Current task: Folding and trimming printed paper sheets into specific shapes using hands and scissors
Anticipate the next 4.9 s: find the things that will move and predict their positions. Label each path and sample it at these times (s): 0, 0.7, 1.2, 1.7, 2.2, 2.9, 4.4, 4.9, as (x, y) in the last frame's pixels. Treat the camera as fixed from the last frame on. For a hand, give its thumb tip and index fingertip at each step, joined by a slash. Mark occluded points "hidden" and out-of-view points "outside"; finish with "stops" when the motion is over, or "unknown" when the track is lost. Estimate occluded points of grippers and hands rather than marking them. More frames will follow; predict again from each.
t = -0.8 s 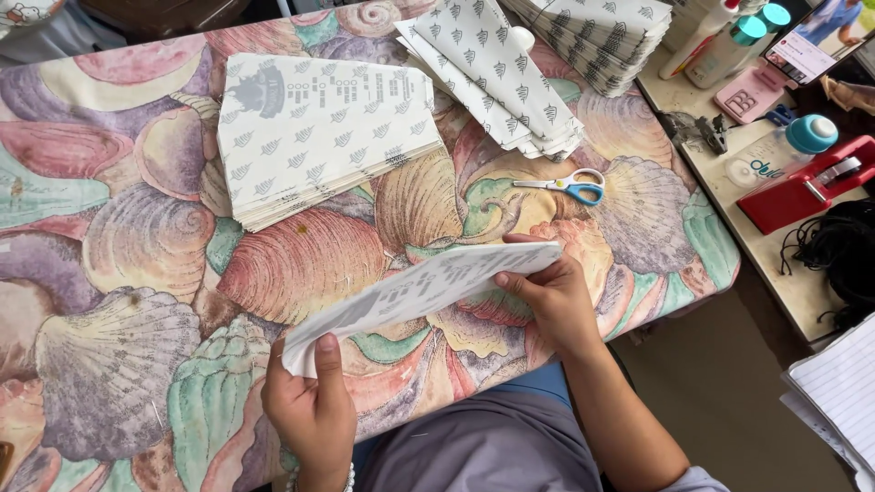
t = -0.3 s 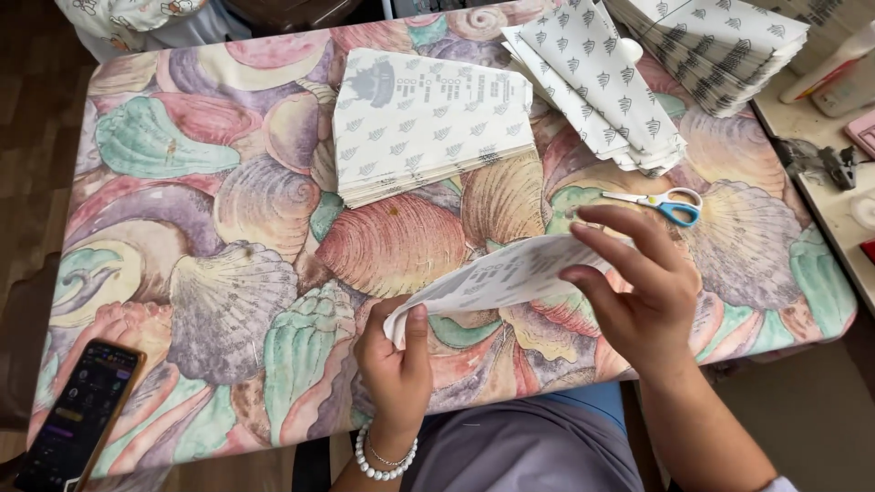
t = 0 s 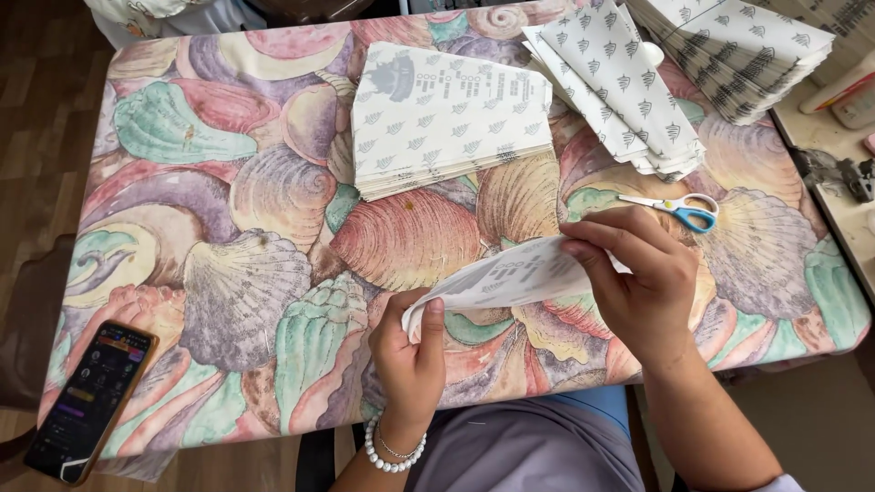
white printed paper sheet: (503, 277) (515, 324) (511, 328) (511, 330) (511, 331) (514, 330) (526, 325) (521, 327)
left hand: (432, 304)/(430, 296) (412, 281)/(407, 252) (435, 256)/(440, 254) (431, 264)/(430, 267) (439, 265)/(439, 270) (437, 269)/(434, 275) (449, 295)/(469, 256) (443, 303)/(476, 259)
right hand: (568, 237)/(566, 229) (517, 247)/(516, 247) (504, 249)/(510, 249) (511, 255)/(515, 255) (530, 264)/(530, 270) (515, 263)/(482, 261) (599, 246)/(593, 246) (601, 260)/(612, 266)

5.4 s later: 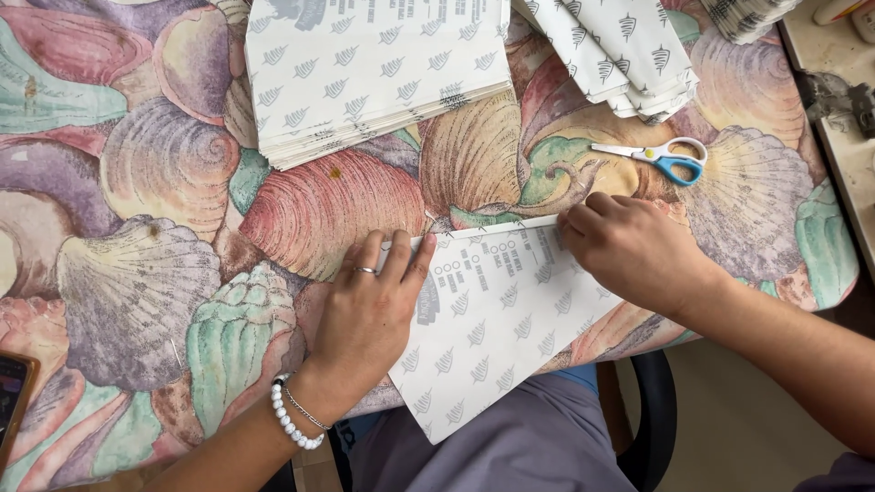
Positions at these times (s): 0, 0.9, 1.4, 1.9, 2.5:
left hand: (403, 289)/(430, 240) (436, 278)/(462, 233) (453, 279)/(477, 227) (456, 283)/(478, 229) (486, 274)/(486, 234)
right hand: (582, 230)/(589, 243) (565, 225)/(584, 243) (569, 228)/(585, 241) (555, 235)/(544, 224) (569, 225)/(564, 222)

